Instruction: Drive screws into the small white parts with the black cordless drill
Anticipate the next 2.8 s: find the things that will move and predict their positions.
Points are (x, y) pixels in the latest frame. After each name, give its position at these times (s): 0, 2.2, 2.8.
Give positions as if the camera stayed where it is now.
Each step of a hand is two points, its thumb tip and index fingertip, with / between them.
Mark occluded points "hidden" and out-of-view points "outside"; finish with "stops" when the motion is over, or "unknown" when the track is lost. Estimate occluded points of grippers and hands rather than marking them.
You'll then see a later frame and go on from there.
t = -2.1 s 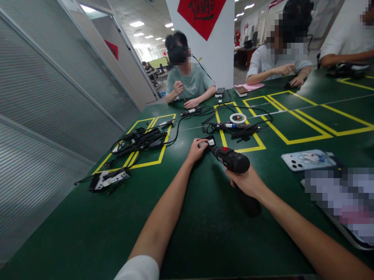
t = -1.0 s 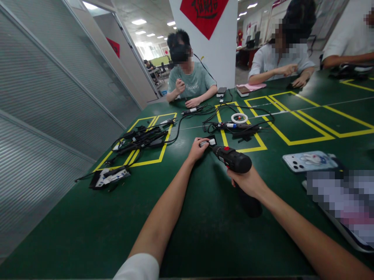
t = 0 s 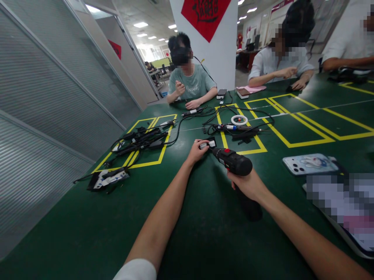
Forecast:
black cordless drill: (238, 166) (227, 197) (227, 197)
left hand: (208, 146)/(210, 142) (211, 154)/(208, 139) (209, 150)/(211, 146)
right hand: (229, 175)/(228, 173) (225, 140)/(220, 144) (218, 150)/(216, 146)

